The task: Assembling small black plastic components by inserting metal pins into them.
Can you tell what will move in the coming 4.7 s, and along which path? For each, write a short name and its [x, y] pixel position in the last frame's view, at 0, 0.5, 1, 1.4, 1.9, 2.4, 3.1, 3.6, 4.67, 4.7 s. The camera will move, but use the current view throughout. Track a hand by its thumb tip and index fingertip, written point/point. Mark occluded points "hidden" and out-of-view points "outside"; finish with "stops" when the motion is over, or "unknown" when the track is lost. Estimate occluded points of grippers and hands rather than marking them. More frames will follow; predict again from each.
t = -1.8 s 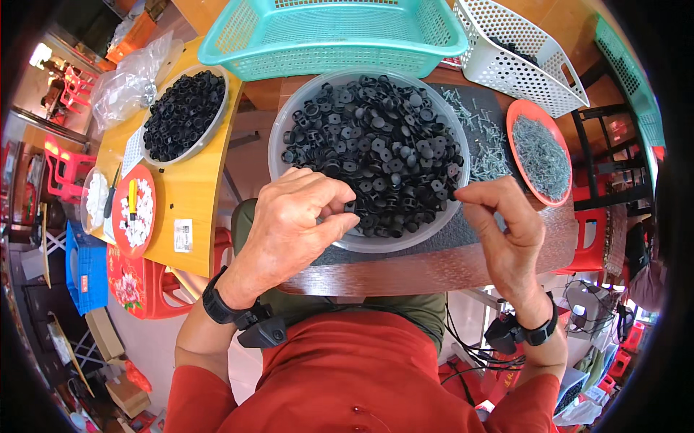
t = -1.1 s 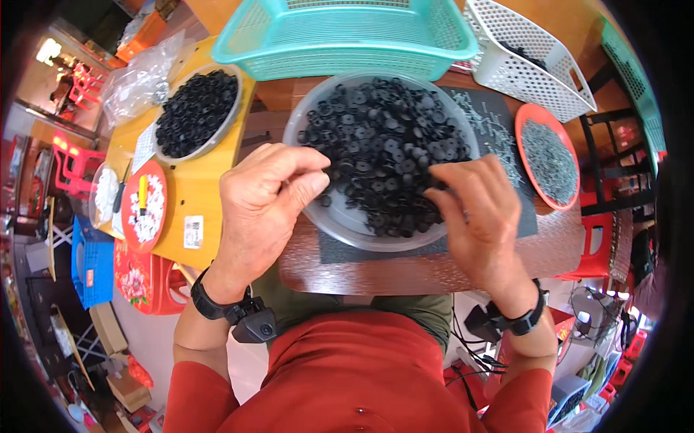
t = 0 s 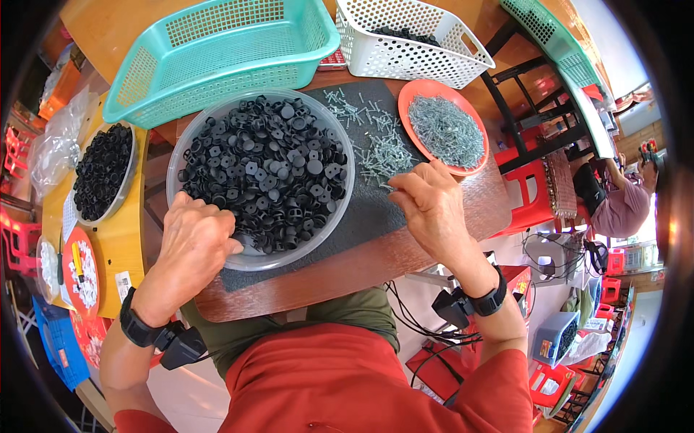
black plastic disc with stem: hidden [222, 229] [239, 235] [268, 232] [307, 228] [282, 223] [267, 236] [251, 228] [249, 234] [249, 234]
small coiled metal pin: hidden hidden hidden [339, 203] [315, 228] [287, 219] [279, 230] [266, 209] [258, 234] [257, 234]
left hand: [230, 245]/[222, 238] [219, 243]/[212, 230] [241, 242]/[238, 226] [302, 242]/[307, 216] [303, 231]/[300, 236] [276, 227]/[275, 223] [257, 234]/[263, 223] [241, 234]/[245, 213] [249, 249]/[247, 218] [250, 250]/[246, 218]
right hand: [400, 194]/[399, 184] [395, 186]/[398, 185] [397, 186]/[395, 182] [352, 213]/[350, 201] [328, 235]/[325, 217] [384, 188]/[380, 178] [291, 234]/[291, 223] [280, 214]/[278, 198] [276, 235]/[268, 226] [276, 236]/[268, 226]

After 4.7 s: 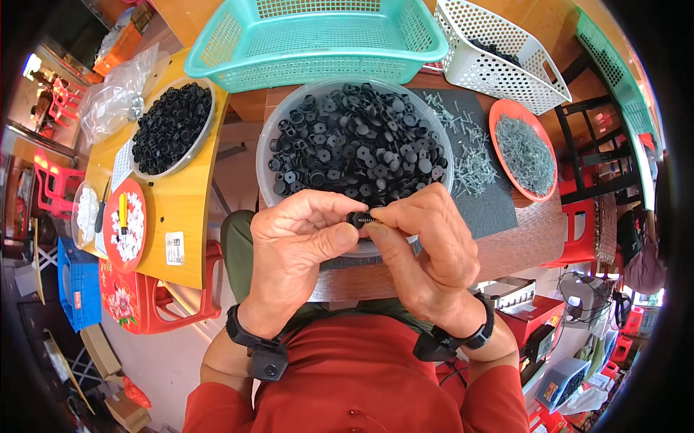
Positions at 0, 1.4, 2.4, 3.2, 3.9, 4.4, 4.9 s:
black plastic disc with stem: [356, 219] [287, 198] [321, 205] [342, 224] [361, 224] stops
small coiled metal pin: [367, 220] [296, 194] [336, 201] [353, 222] [369, 224] stops
black plastic ring cap: hidden hidden [352, 212] [377, 224] [373, 222] stops
left hand: [356, 235]/[353, 202] [285, 206]/[282, 189] [322, 216]/[314, 193] [339, 236]/[335, 211] [357, 241]/[346, 220] [358, 235]/[351, 217] [361, 234]/[352, 221]
right hand: [382, 225]/[384, 214] [331, 189]/[336, 186] [352, 227]/[355, 196] [373, 245]/[379, 207] [385, 223]/[368, 201] [379, 226]/[362, 202] [382, 219]/[364, 198]

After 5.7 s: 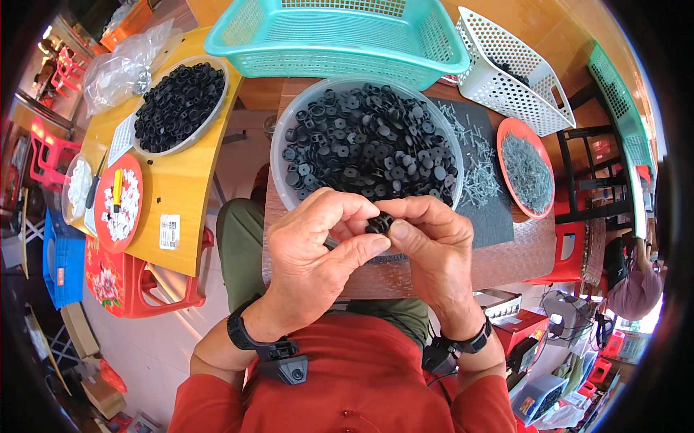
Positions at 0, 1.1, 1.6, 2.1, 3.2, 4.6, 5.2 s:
black plastic disc with stem: [374, 226] [380, 225] [382, 225] [384, 228] [390, 236] hidden hidden
black plastic ring cap: [383, 223] [387, 224] [387, 224] [389, 227] [394, 237] hidden hidden
left hand: [384, 241]/[372, 216] [392, 248]/[383, 207] [389, 245]/[382, 207] [392, 243]/[385, 213] [404, 255]/[384, 228] [304, 206]/[301, 193] [329, 202]/[331, 185]
right hand: [391, 227]/[384, 203] [394, 231]/[397, 213] [395, 230]/[398, 212] [394, 233]/[397, 217] [398, 243]/[402, 227] [524, 62]/[531, 58] [519, 112]/[519, 102]

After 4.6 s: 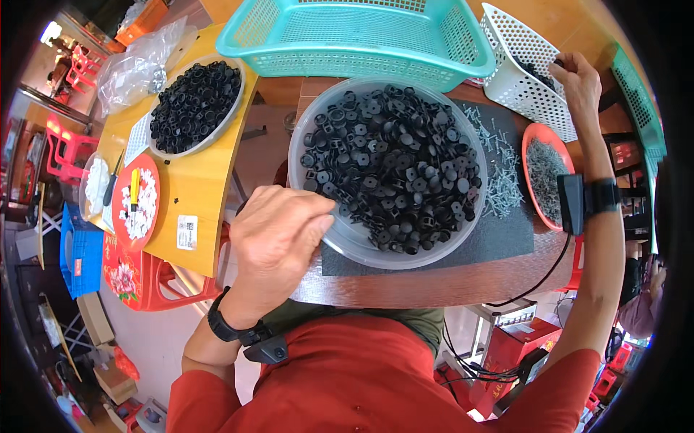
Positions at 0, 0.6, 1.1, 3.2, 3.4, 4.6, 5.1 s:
black plastic disc with stem: hidden hidden [347, 199] [390, 229] [393, 230] [391, 232] [400, 235]
left hand: [321, 216]/[318, 203] [349, 209]/[350, 194] [344, 209]/[345, 193] [393, 239]/[382, 217] [395, 240]/[385, 217] [392, 242]/[385, 218] [402, 249]/[392, 218]
right hand: [552, 65]/[558, 60] [547, 120]/[547, 109] [492, 209]/[492, 196] [494, 219]/[495, 216] [491, 226]/[494, 227] [494, 218]/[495, 218] [431, 251]/[437, 243]

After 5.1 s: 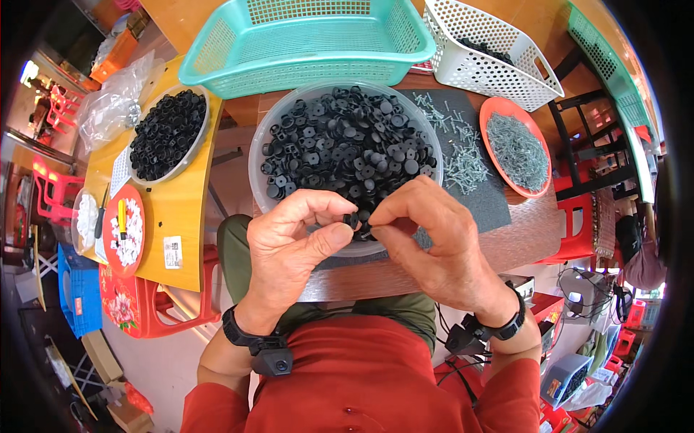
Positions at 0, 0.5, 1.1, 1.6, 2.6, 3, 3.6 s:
black plastic disc with stem: [351, 220] [348, 222] [347, 233] [308, 215] [315, 217] [326, 213] [332, 217]
small coiled metal pin: [367, 223] [358, 221] [354, 237] [318, 213] [327, 215] [337, 211] [342, 215]
left hand: [354, 232]/[342, 206] [348, 236]/[346, 208] [347, 243]/[345, 223] [308, 225]/[301, 205] [314, 225]/[308, 206] [327, 224]/[318, 203] [330, 227]/[327, 204]
right hand: [388, 232]/[389, 221] [378, 228]/[376, 217] [371, 243]/[372, 228] [399, 223]/[391, 212] [366, 229]/[368, 216] [357, 221]/[365, 210] [357, 227]/[357, 204]

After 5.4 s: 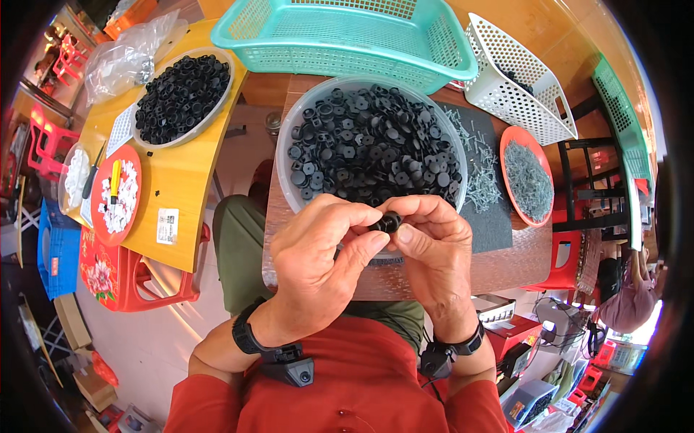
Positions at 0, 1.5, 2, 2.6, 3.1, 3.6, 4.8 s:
left hand: [378, 233]/[376, 218] [381, 240]/[374, 216] [380, 246]/[375, 213] [381, 248]/[378, 212] [385, 249]/[375, 216] [397, 249]/[377, 220] [340, 210]/[338, 185]
right hand: [396, 229]/[397, 202] [396, 228]/[393, 203] [392, 229]/[394, 209] [389, 229]/[390, 209] [389, 232]/[391, 219] [394, 232]/[398, 224] [494, 144]/[483, 139]

